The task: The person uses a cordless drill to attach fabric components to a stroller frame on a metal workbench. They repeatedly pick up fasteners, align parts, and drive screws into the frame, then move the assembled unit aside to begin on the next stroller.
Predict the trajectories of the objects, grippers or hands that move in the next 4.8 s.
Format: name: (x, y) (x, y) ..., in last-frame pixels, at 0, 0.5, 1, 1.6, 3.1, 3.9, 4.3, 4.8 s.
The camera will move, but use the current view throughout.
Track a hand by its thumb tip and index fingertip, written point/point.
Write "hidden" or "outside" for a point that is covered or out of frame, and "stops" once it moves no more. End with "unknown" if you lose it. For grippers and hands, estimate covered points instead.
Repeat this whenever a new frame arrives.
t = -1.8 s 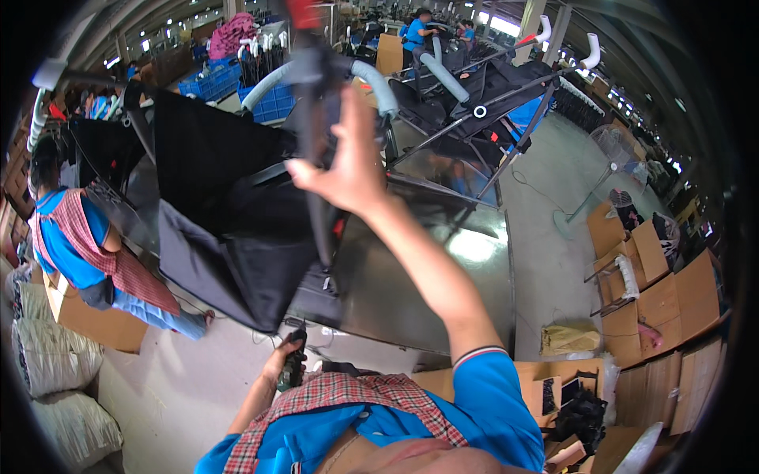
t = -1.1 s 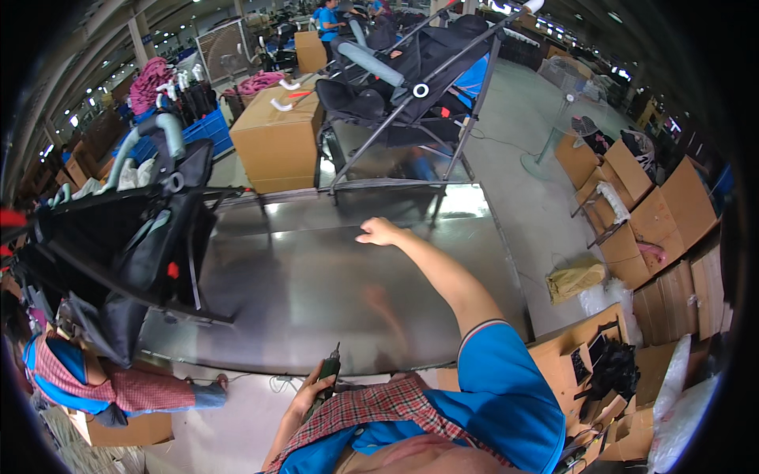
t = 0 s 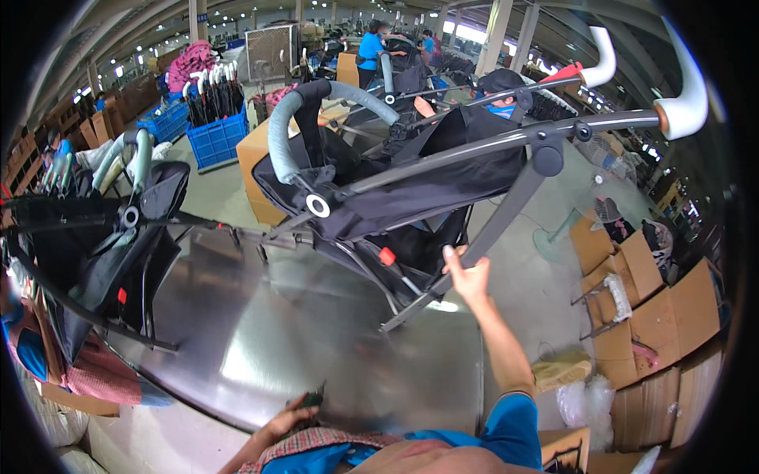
green electric screwdriver: (308, 405) (229, 378) (192, 409) (241, 387) outside outside stops
black stroller: (397, 196) (279, 313) (285, 364) (373, 370) (361, 425) stops
left hand: (315, 406)/(308, 392) (232, 339)/(241, 327) (209, 355)/(223, 357) (295, 336)/(297, 346) outside outside stops
right hand: (449, 245)/(454, 266) (466, 266)/(478, 245) (429, 359)/(415, 351) (466, 357)/(459, 358) outside outside outside outside

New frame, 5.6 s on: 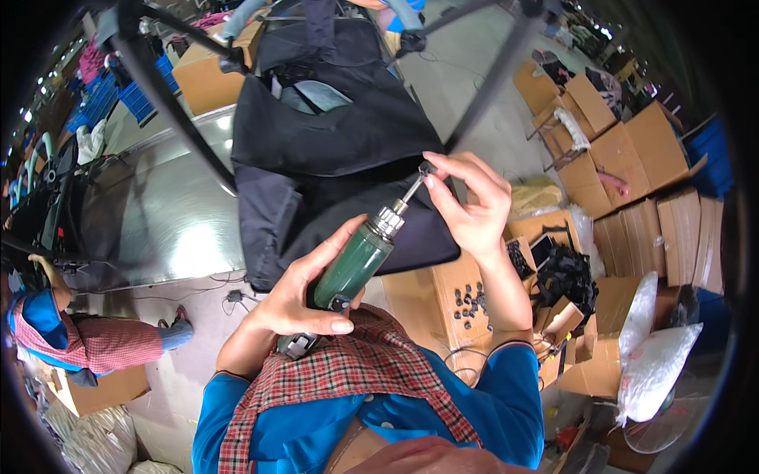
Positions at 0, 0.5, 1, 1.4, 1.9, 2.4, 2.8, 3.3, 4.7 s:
green electric screwdriver: (353, 265) (186, 247) (161, 227) (164, 204) (163, 201) (168, 161) (171, 137) (182, 129) (393, 302)
black stroller: (332, 142) (334, 147) (351, 144) (253, 99) (212, 89) (217, 88) (217, 87) (225, 80) (335, 148)
small black plastic clip: (427, 168) (237, 151) (190, 131) (189, 106) (181, 103) (187, 58) (191, 26) (190, 14) hidden
left hand: (352, 331)/(361, 220) (166, 309)/(205, 197) (138, 272)/(180, 180) (142, 251)/(185, 160) (143, 245)/(181, 157) (153, 209)/(187, 122) (166, 187)/(186, 93) (177, 167)/(198, 80) (387, 336)/(407, 268)
right hand: (430, 176)/(430, 153) (310, 140)/(318, 119) (377, 55)/(384, 49) outside (223, 6)/outside (196, 25)/(197, 1) (219, 10)/outside outside (490, 290)/(492, 287)

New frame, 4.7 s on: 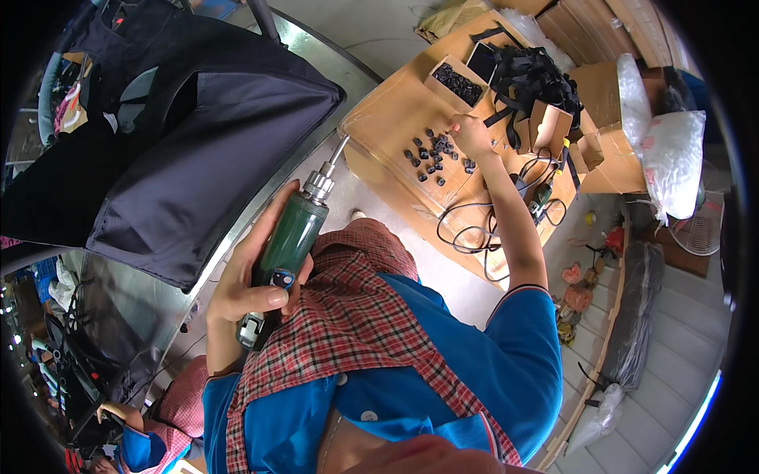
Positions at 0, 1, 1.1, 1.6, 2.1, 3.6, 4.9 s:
green electric screwdriver: (288, 243) (324, 237) (323, 238) (313, 243) (303, 242) (93, 330) (65, 240)
black stroller: (178, 130) (178, 130) (178, 130) (178, 130) (178, 130) (178, 130) (95, 132)
small black plastic clip: hidden hidden hidden hidden hidden (22, 262) (15, 195)
left hand: (289, 297)/(295, 186) (343, 291)/(335, 178) (342, 292)/(335, 180) (319, 304)/(319, 178) (310, 301)/(307, 179) (121, 378)/(68, 276) (82, 248)/(43, 218)
right hand: (449, 129)/(449, 125) (400, 121)/(391, 128) (400, 126)/(390, 133) (426, 127)/(429, 125) (431, 126)/(432, 122) unknown

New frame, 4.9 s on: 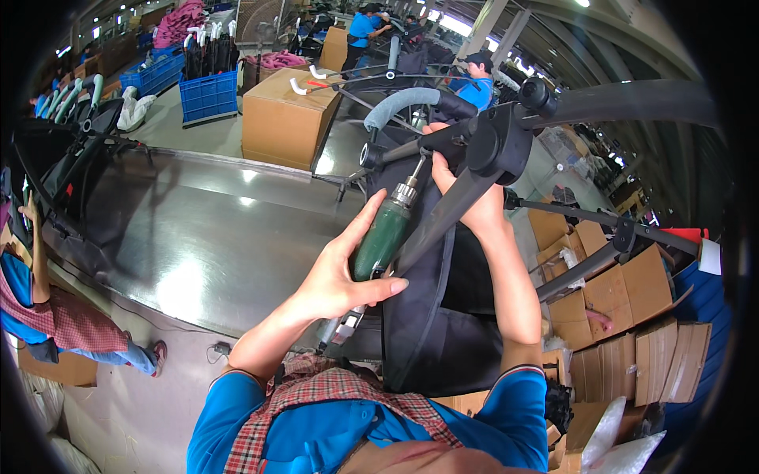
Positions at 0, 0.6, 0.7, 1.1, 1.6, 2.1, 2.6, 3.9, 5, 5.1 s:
green electric screwdriver: (379, 243) (344, 260) (334, 285) (291, 386) (292, 373) (240, 359) (223, 356) (304, 356) (298, 352) (298, 349)
black stroller: (439, 231) (427, 228) (430, 234) (430, 234) (363, 222) (200, 176) (120, 161) stops
left hand: (399, 285)/(382, 192) (368, 275)/(358, 215) (347, 293)/(334, 251) (304, 360)/(299, 356) (303, 351)/(307, 355) (242, 334)/(248, 337) (228, 337)/(228, 333) (315, 354)/(304, 343) (309, 344)/(300, 337) (306, 341)/(298, 334)
right hand: (439, 154)/(433, 128) (486, 183)/(481, 162) (570, 211)/(563, 198) (488, 233)/(480, 238) (429, 225)/(416, 233) (275, 181)/(275, 194) (222, 269)/(222, 264) (528, 382)/(530, 389) (510, 352)/(515, 348) (485, 359)/(489, 351)

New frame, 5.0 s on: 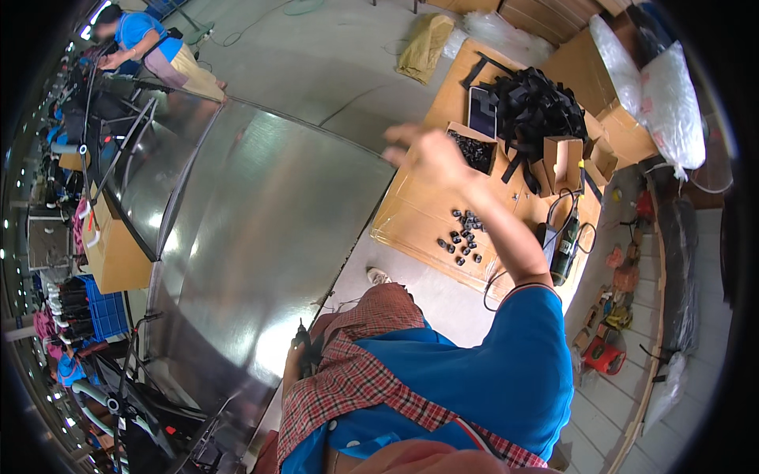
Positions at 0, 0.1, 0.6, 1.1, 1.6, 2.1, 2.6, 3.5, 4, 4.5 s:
green electric screwdriver: (302, 350) (300, 347) (279, 351) (282, 344) (295, 356) (284, 369) (292, 362) (299, 377) (338, 354) (349, 358)
black stroller: (101, 124) (101, 124) (101, 124) (101, 124) (101, 124) (101, 124) (106, 191) (161, 333) (157, 325) (157, 325)
left hand: (294, 343)/(293, 335) (292, 343)/(290, 336) (269, 342)/(251, 343) (281, 337)/(257, 346) (279, 345)/(275, 342) (266, 359)/(275, 347) (276, 355)/(282, 347) (298, 388)/(298, 366) (337, 363)/(334, 335) (353, 382)/(337, 328)
right hand: (391, 153)/(397, 135) (369, 213)/(366, 191) (376, 307)/(373, 302) (365, 306)/(358, 300) (320, 336)/(315, 331) (247, 313)/(239, 302) (153, 201)/(161, 188) (263, 333)/(260, 312) (471, 210)/(472, 206) (418, 216)/(415, 216)

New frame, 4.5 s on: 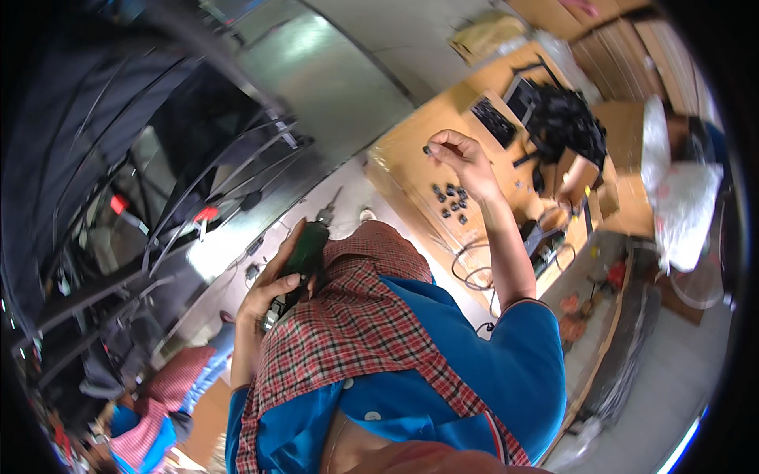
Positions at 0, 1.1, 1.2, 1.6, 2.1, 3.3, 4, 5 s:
green electric screwdriver: (304, 261) (206, 315) (204, 313) (191, 306) (178, 319) (178, 310) (173, 307) (148, 232)
black stroller: (136, 160) (136, 160) (136, 160) (136, 160) (136, 160) (153, 86) (162, 78) (150, 91)
small black plastic clip: (427, 149) hidden hidden hidden (126, 242) (136, 235) (127, 234) hidden
left hand: (299, 287)/(302, 226) (217, 349)/(197, 272) (220, 344)/(193, 270) (207, 340)/(180, 267) (196, 356)/(156, 281) (190, 352)/(162, 274) (185, 339)/(155, 271) (153, 230)/(135, 217)
right hand: (431, 148)/(428, 148) (194, 211)/(202, 208) (190, 209)/(198, 207) (155, 219)/(164, 215) (116, 198)/(106, 188) (134, 178)/(114, 169) (136, 170)/(146, 161) (127, 164)/(130, 160)

